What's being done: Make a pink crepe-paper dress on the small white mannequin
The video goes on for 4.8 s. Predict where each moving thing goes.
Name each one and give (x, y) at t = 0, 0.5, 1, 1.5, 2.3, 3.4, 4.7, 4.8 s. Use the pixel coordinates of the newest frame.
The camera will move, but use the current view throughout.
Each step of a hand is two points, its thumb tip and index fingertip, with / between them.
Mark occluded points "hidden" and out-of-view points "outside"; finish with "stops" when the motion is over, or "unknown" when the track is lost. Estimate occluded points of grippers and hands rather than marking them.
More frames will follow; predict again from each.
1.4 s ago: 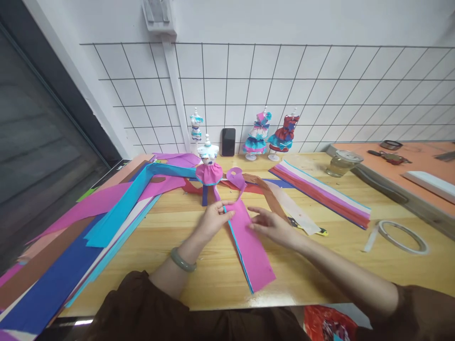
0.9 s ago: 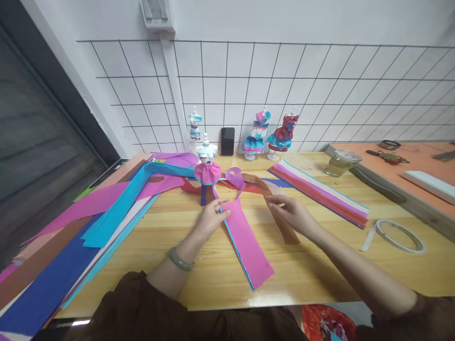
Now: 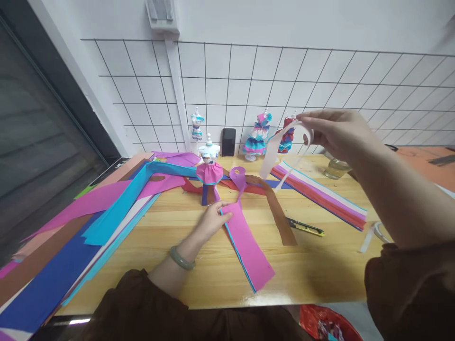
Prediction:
cream crepe-paper strip: (288, 133) (276, 213) (282, 217) (282, 217) (282, 217) (265, 204) (265, 220) (260, 226)
folded pink and blue crepe paper: (249, 248) (247, 247) (246, 244) (249, 243) (250, 246) (253, 251) (256, 258) (256, 258)
left hand: (233, 215)/(232, 204) (236, 216)/(233, 207) (232, 206)/(229, 206) (230, 212)/(228, 205) (234, 218)/(237, 204) (241, 227)/(240, 206) (251, 244)/(247, 243) (250, 249)/(245, 246)
right hand: (304, 119)/(297, 119) (286, 223)/(280, 220) (253, 243)/(253, 228) (271, 250)/(266, 239) (258, 285)/(247, 273) (277, 213)/(273, 206) (264, 203)/(258, 195) (254, 196)/(250, 191)

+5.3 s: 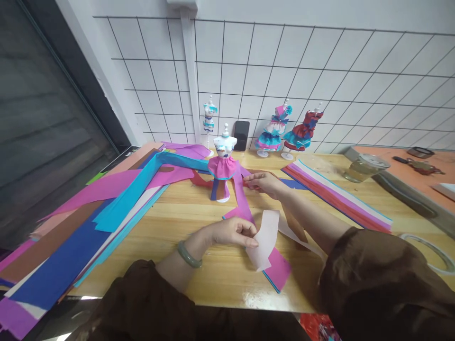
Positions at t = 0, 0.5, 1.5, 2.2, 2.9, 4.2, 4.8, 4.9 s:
cream crepe-paper strip: (269, 227) (266, 228) (267, 245) (319, 215) (292, 220) (304, 233) stops
folded pink and blue crepe paper: (270, 260) (270, 260) (270, 260) (260, 249) (263, 253) (249, 241) stops
narrow magenta crepe strip: (241, 188) (240, 188) (245, 174) stops
short brown crepe strip: hidden hidden hidden hidden hidden (158, 155) (141, 163) (144, 163)
turquoise crepe strip: (144, 177) (144, 177) (144, 177) (144, 177) (144, 177) (173, 153) (152, 174) (152, 174)
left hand: (260, 248)/(253, 244) (261, 249)/(254, 244) (259, 246)/(260, 238) (237, 211)/(236, 204) (237, 217)/(235, 215) (158, 158)/(161, 151) (144, 149)/(142, 141) (147, 150)/(144, 140)
right hand: (245, 184)/(245, 181) (238, 179)/(237, 181) (251, 230)/(245, 231) (319, 188)/(326, 199) (293, 212)/(291, 210) (258, 251)/(247, 248) stops

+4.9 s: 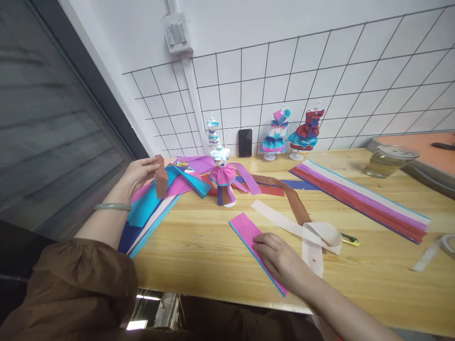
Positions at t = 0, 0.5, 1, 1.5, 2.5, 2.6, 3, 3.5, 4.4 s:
folded pink and blue crepe paper: (252, 242) (261, 255) stops
short brown crepe strip: (161, 177) (193, 205) (253, 227) (262, 240) (268, 241) stops
left hand: (162, 166)/(160, 158) (191, 204)/(189, 187) (253, 225)/(246, 203) (249, 215)/(237, 196) (240, 210)/(243, 197) stops
right hand: (262, 252)/(252, 248) (269, 240)/(260, 237) (263, 252)/(260, 240) (279, 262)/(280, 260) (301, 273)/(288, 264) (300, 272)/(288, 263) (305, 267)/(292, 258) (305, 271)/(293, 263) (308, 272)/(290, 259)

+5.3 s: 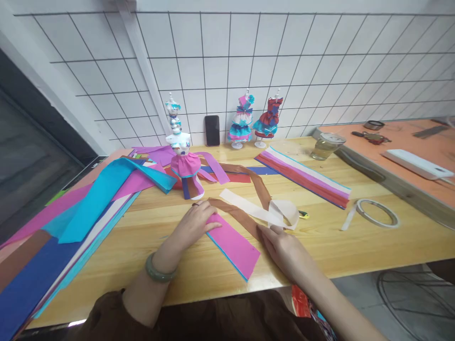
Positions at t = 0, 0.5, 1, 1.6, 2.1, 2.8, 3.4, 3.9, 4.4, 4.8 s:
cream crepe-paper strip: (275, 216) (275, 213) (262, 176) (247, 181) stops
white tape roll: (377, 213) (377, 213) (377, 213) (375, 211) (390, 217) (263, 201) (227, 191) (223, 195) (232, 197) (225, 191)
left hand: (222, 225)/(217, 217) (214, 208)/(217, 211) (211, 209)/(215, 211) (213, 209)/(216, 210) (215, 219)/(215, 216) (228, 224)/(230, 217) (222, 215)/(222, 203) (225, 221)/(230, 212) (227, 234)/(234, 222) (224, 228)/(231, 211)
right hand: (266, 234)/(259, 230) (280, 224)/(278, 226) (281, 161)/(277, 166) (358, 196)/(360, 197) (378, 213)/(380, 221) (261, 220)/(258, 216) (228, 211)/(237, 216) (224, 212)/(233, 215) (231, 205)/(232, 204) (220, 187)/(230, 195)

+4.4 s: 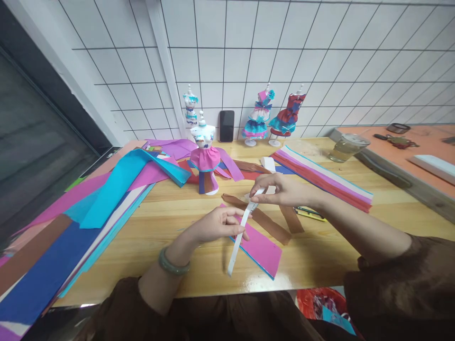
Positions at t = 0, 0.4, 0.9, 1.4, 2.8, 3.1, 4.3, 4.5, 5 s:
white tape roll: (259, 193) (252, 187) (247, 186) (252, 185) (249, 187) (249, 188) (253, 190) (254, 191) (255, 195)
left hand: (249, 231)/(254, 220) (246, 225)/(250, 209) (240, 213)/(244, 198) (239, 216)/(246, 199) (242, 218)/(242, 213) (242, 219)/(242, 214) (255, 223)/(254, 219) (254, 222)/(256, 218) (253, 232)/(253, 208)
right hand: (253, 201)/(253, 201) (242, 182)/(250, 192) (238, 177)/(237, 183) (242, 174)/(243, 182) (255, 195)/(252, 195) (261, 201)/(259, 202) (257, 255)/(251, 258) (257, 257)/(256, 261) (253, 260)/(252, 268)

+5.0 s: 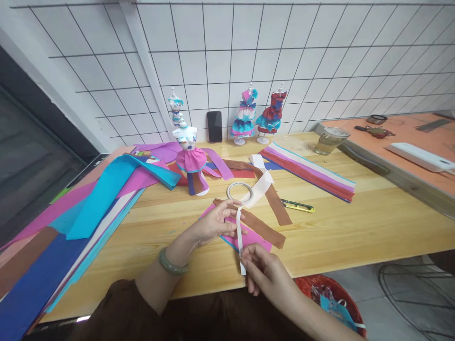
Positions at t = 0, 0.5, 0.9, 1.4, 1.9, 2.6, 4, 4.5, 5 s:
short brown crepe strip: (255, 224) (255, 224) (255, 224) (255, 224) (255, 224) (250, 218) (235, 242) stops
white tape roll: (240, 192) (240, 193) (239, 192) (240, 192) (239, 191) (237, 181) stops
yellow and black snips: (299, 206) (299, 206) (299, 206) (299, 206) (299, 206) (299, 206) (290, 203) (320, 204) (274, 225)
left hand: (240, 228)/(241, 205) (245, 247)/(242, 251) (243, 249)/(240, 255) (240, 251)/(237, 254) (241, 253)/(236, 255) (240, 235)/(235, 236) (234, 217)/(233, 217) (240, 220)/(234, 221) (233, 210)/(230, 213)
right hand: (241, 255)/(242, 263) (244, 257)/(250, 265) (246, 259)/(252, 267) (266, 243)/(262, 246) (247, 201)/(243, 202) (251, 209)/(251, 212) (299, 211)/(290, 205) (335, 218)/(324, 205) (260, 233)/(258, 229)

